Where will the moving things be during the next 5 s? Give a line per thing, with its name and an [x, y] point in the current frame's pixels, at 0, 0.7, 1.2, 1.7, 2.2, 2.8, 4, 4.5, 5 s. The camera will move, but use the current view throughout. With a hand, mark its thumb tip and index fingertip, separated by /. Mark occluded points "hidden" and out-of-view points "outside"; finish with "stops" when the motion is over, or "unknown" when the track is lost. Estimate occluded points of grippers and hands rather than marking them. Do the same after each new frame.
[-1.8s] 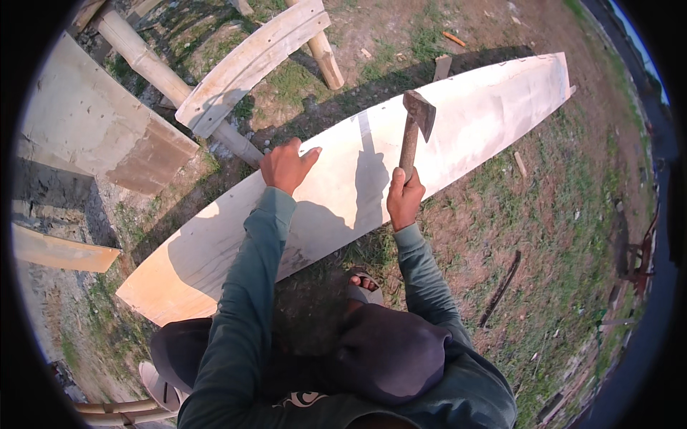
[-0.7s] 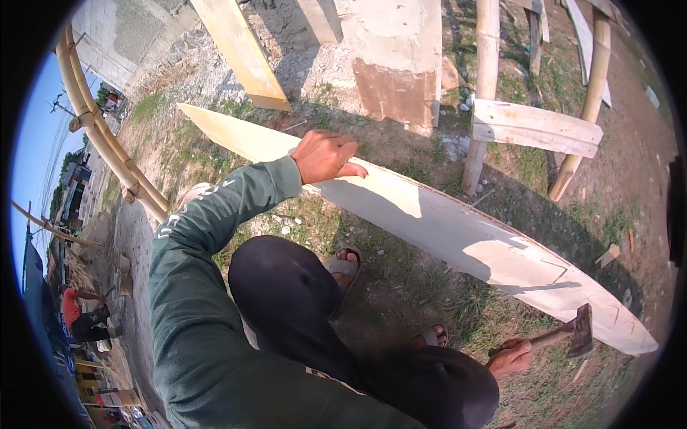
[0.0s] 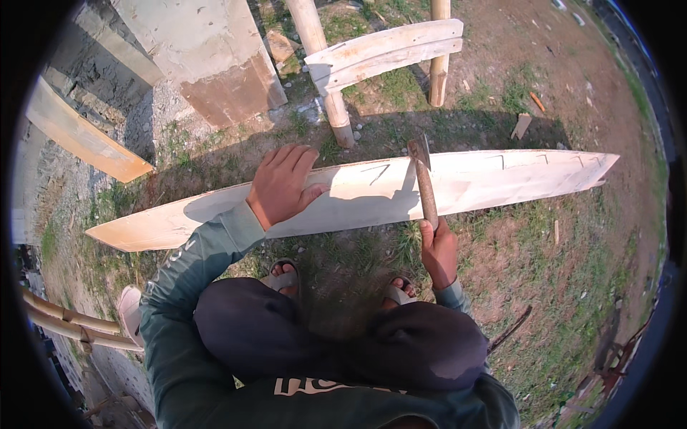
long pale plywood board: [349, 196] [337, 187] [342, 188] [348, 184] [363, 187] [403, 182] [332, 176] [304, 168] [295, 159]
hatchet with wooden handle: [424, 184] [394, 201] [382, 243] [398, 198] [404, 173] [470, 209] [415, 188] [399, 179] [354, 229]
left hand: [318, 191]/[307, 157] [343, 159]/[338, 137] [344, 167]/[338, 146] [338, 165]/[334, 144] [340, 171]/[332, 150] [363, 162]/[347, 147] [205, 202]/[187, 196] [299, 148]/[286, 143] [301, 125]/[289, 127]
right hand: [423, 221]/[430, 230] [402, 239]/[424, 234] [401, 240]/[423, 231] [426, 211]/[446, 201] [427, 201]/[444, 194] [478, 223]/[488, 225] [422, 223]/[426, 224] [401, 208]/[412, 206] [386, 202]/[404, 189]

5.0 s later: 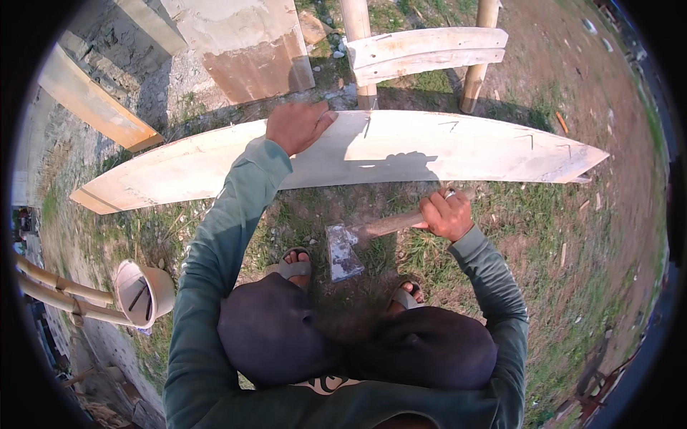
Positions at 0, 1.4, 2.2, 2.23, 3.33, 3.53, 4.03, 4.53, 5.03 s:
long pale plywood board: [322, 150] [350, 155] [369, 152] [370, 151] [387, 148] [389, 148] [412, 146] [381, 174] [374, 200]
hatchet with wooden handle: [376, 232] [392, 158] [409, 231] [411, 241] [463, 162] [458, 164] [452, 150] [475, 246] [479, 209]
left hand: [333, 116]/[319, 116] [325, 126]/[317, 119] [390, 140]/[385, 117] [390, 138]/[385, 116] [405, 137]/[398, 112] [403, 134]/[397, 109] [403, 129]/[389, 109] [292, 171]/[272, 158] [373, 203]/[378, 167]
right hand: [412, 208]/[431, 197] [419, 186]/[438, 184] [442, 222]/[461, 211] [441, 227]/[461, 214] [463, 186]/[480, 183] [461, 182]/[478, 181] [456, 176]/[467, 174] [475, 258]/[476, 261] [470, 233]/[474, 233]

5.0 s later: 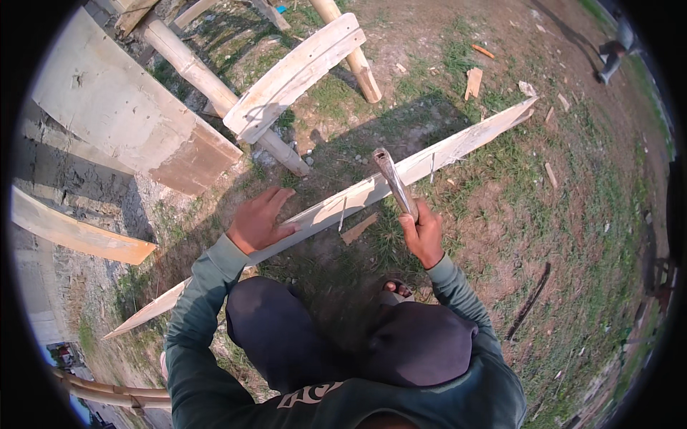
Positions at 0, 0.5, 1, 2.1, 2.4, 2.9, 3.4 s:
long pale plywood board: [295, 228] [283, 213] [286, 211] [294, 206] [293, 205] [300, 198] [314, 187]
hatchet with wooden handle: [397, 188] [351, 209] [335, 263] [356, 190] [357, 219] [374, 197] [409, 190]
left hand: [294, 231]/[286, 200] [294, 191]/[284, 182] [292, 187]/[284, 178] [291, 185]/[281, 178] [291, 186]/[280, 181] [301, 184]/[288, 160] [364, 138]/[353, 125]
right hand: [396, 215]/[408, 212] [364, 246]/[378, 233] [357, 245]/[375, 233] [369, 202]/[387, 188] [368, 209]/[388, 194] [382, 204]/[398, 195] [421, 186]/[441, 181]

